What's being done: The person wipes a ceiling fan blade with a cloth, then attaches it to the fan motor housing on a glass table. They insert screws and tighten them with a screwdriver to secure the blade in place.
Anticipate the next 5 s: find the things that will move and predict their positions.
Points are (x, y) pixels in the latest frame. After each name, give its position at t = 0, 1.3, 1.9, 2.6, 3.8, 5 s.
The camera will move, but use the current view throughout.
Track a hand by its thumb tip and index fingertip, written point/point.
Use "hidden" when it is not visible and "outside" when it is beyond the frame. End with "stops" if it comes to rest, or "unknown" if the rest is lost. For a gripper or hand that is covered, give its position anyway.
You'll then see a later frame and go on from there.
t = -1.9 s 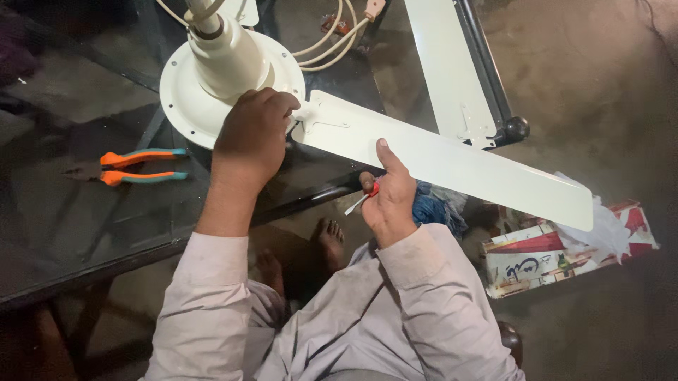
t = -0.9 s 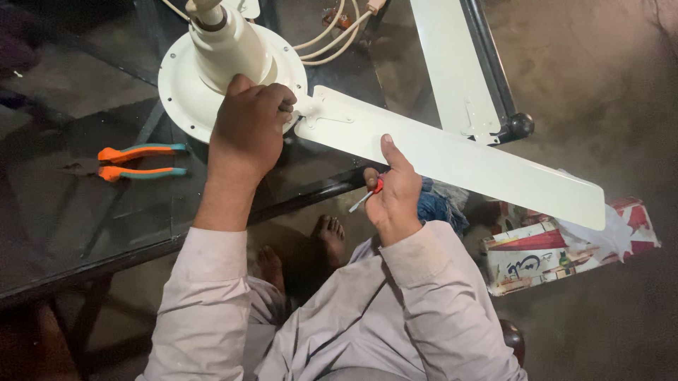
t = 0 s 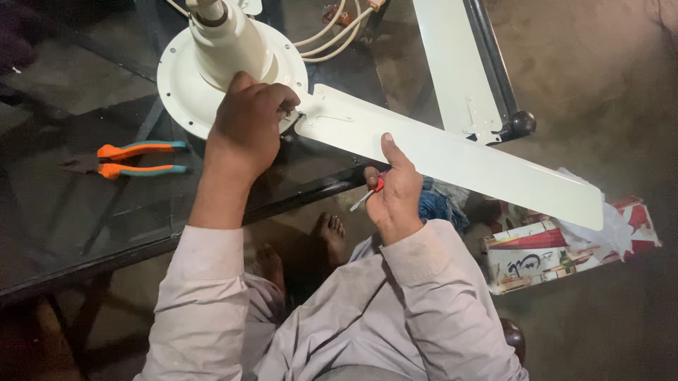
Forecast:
left hand: (279, 110)/(291, 103) (281, 114)/(290, 107) (289, 113)/(289, 106) (277, 116)/(291, 96) (277, 115)/(283, 110) (283, 112)/(277, 105)

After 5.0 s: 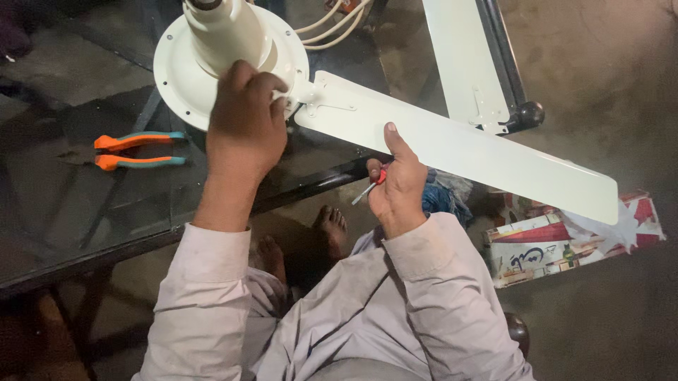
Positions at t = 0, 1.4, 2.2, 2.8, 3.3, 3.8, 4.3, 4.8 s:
left hand: (286, 102)/(279, 95) (349, 167)/(352, 157) (286, 99)/(287, 90) (300, 47)/(309, 52) (299, 50)/(310, 51) (298, 52)/(310, 56) (301, 53)/(307, 60) (305, 49)/(308, 60)

